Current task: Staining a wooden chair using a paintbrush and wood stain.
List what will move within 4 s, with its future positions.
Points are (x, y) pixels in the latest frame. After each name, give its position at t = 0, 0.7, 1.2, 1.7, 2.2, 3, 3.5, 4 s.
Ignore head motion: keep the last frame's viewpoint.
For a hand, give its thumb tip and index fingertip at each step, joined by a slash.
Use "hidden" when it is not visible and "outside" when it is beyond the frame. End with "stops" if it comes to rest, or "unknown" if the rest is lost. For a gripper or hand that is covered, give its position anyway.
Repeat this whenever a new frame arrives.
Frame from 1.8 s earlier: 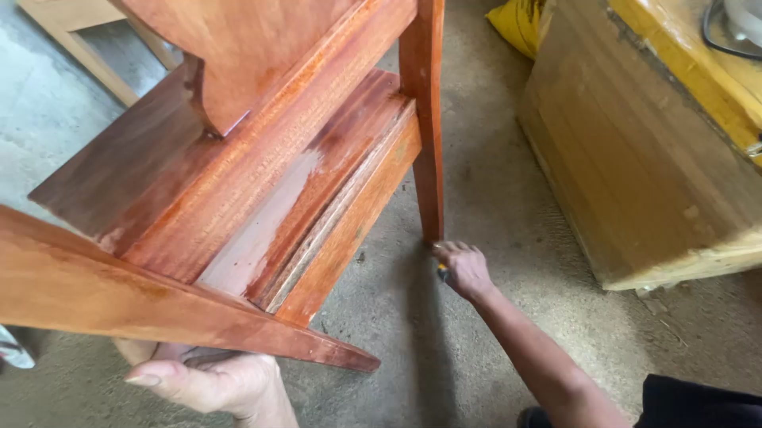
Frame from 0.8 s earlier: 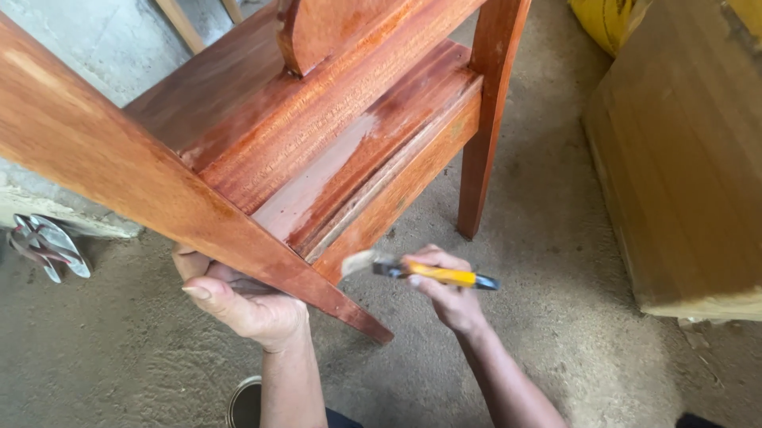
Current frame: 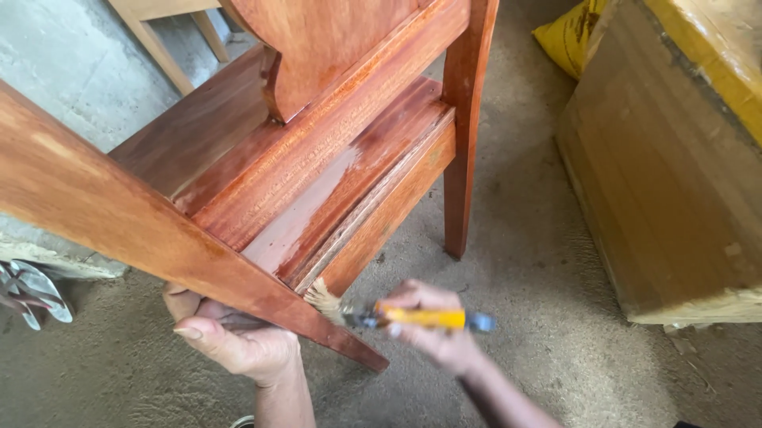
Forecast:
partly stained wooden chair: (286, 160) (300, 161) (296, 152) (304, 152) (308, 165) (307, 188) (299, 152) (354, 133)
yellow-handled paintbrush: (399, 315) (398, 316) (437, 310) (433, 326) (383, 306) (422, 337) (506, 248) outside
left hand: (180, 328)/(211, 270) (189, 317)/(212, 261) (193, 319)/(219, 264) (207, 324)/(234, 267) (219, 344)/(174, 292) (248, 349)/(208, 288) (369, 223)/(341, 195) (484, 176)/(448, 114)
right hand: (394, 313)/(392, 299) (392, 294)/(399, 283) (427, 312)/(424, 312) (426, 324)/(422, 319) (384, 297)/(380, 300) (416, 344)/(421, 343) (494, 248)/(492, 244) outside

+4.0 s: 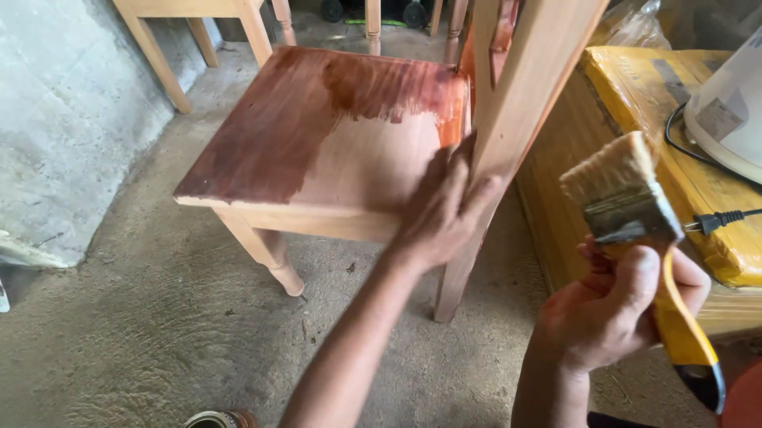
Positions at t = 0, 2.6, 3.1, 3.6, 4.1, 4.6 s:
partly stained wooden chair: (363, 137) (383, 169) stops
yellow-handled paintbrush: (652, 264) (547, 294) (393, 355) (411, 350) (444, 335) (375, 414)
orange can of wood stain: (218, 421) hidden (273, 362) (380, 348) (411, 345) (364, 371)
right hand: (647, 258)/(652, 259) (524, 267)/(537, 277) (369, 352)/(376, 337) (386, 350)/(403, 329) (422, 345)/(433, 298) (368, 416)/(359, 382)

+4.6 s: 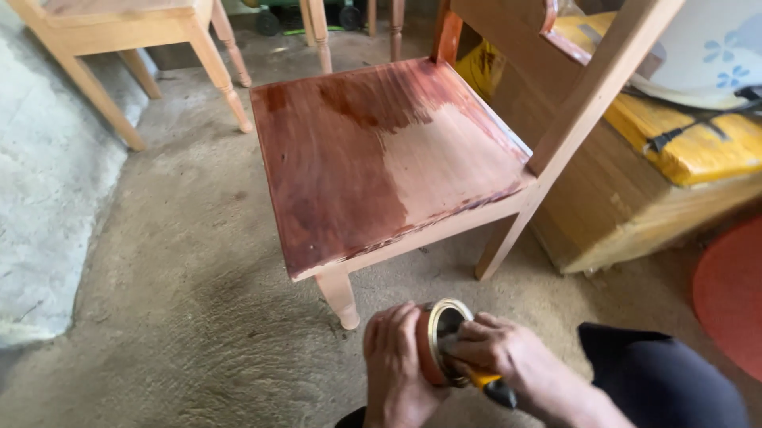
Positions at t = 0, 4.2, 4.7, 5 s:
yellow-handled paintbrush: (476, 371) (524, 259) (547, 226) (533, 255)
right hand: (470, 375)/(450, 350) (523, 244)/(526, 248) (547, 221)/(544, 224) (526, 237)/(532, 242)

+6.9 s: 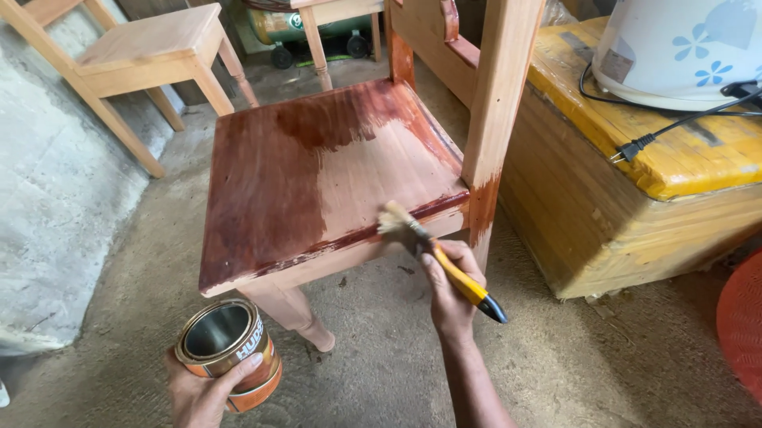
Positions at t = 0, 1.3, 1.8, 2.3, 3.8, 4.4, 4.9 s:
yellow-handled paintbrush: (441, 262) (276, 365) (264, 330) (304, 336) (393, 287) (392, 295) (432, 280)
left hand: (253, 353)/(198, 334) (259, 358)/(207, 332) (263, 356)/(209, 333) (258, 356)/(206, 332) (258, 353)/(204, 332) (255, 358)/(209, 332) (254, 357)/(213, 328)
right hand: (414, 262)/(419, 256) (262, 334)/(270, 325) (242, 332)/(249, 318) (267, 325)/(274, 312) (373, 276)/(381, 272) (378, 285)/(385, 279) (431, 258)/(438, 260)

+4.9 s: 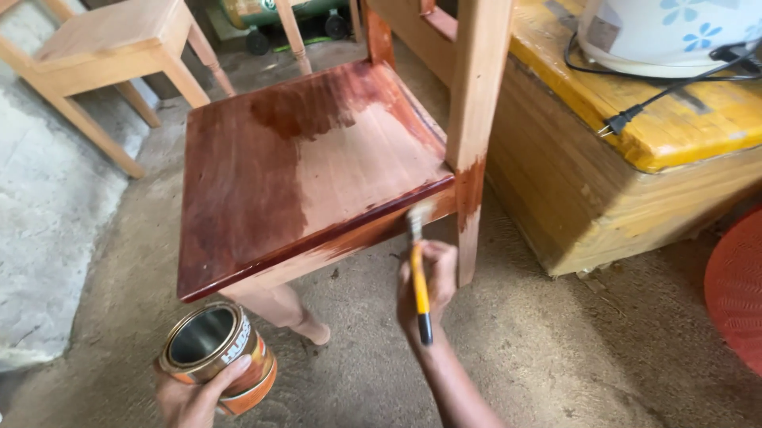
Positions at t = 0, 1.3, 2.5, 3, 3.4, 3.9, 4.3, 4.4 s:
yellow-handled paintbrush: (419, 271) (406, 283) (374, 323) (339, 355) (340, 353) (336, 351) (369, 308) (376, 306)
orange can of wood stain: (219, 355) (221, 355) (261, 356) (304, 364) (304, 370) (307, 369) (278, 366) (264, 368)
left hand: (242, 359)/(199, 332) (244, 359)/(216, 331) (282, 394)/(219, 334) (321, 396)/(271, 327) (321, 406)/(276, 328) (316, 420)/(283, 331) (303, 415)/(241, 328) (293, 415)/(222, 332)
right hand: (417, 250)/(425, 250) (409, 264)/(419, 260) (345, 331)/(352, 316) (314, 367)/(339, 341) (319, 365)/(322, 336) (336, 387)/(315, 376) (359, 307)/(360, 306) (368, 304)/(366, 304)

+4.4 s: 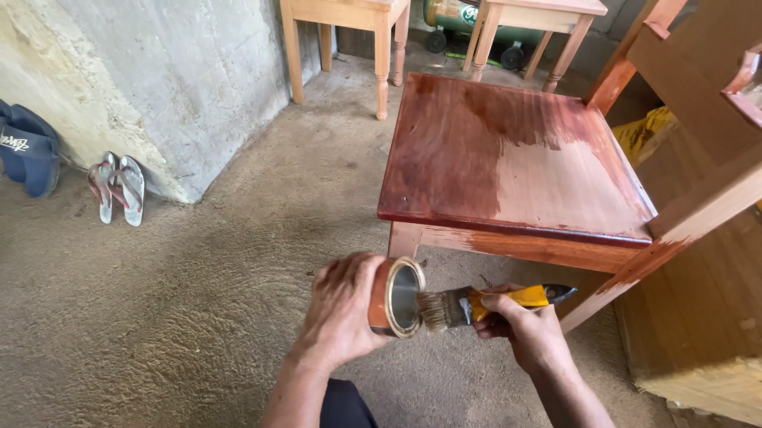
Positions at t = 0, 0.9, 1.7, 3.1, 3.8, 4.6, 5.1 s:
yellow-handled paintbrush: (494, 303) (417, 299) (409, 325) (408, 315) (409, 296) (401, 313) (449, 271)
orange can of wood stain: (394, 297) (307, 266) (305, 265) (307, 266) (345, 249) (348, 244) (351, 245)
left hand: (397, 348)/(379, 251) (338, 272)/(278, 242) (336, 272)/(278, 244) (336, 274)/(283, 243) (377, 284)/(321, 231) (377, 279)/(323, 229) (379, 278)/(329, 225)
right hand: (490, 297)/(483, 297) (422, 300)/(408, 275) (414, 329)/(401, 306) (413, 311)/(405, 291) (413, 299)/(408, 277) (409, 322)/(403, 299) (445, 270)/(444, 269)

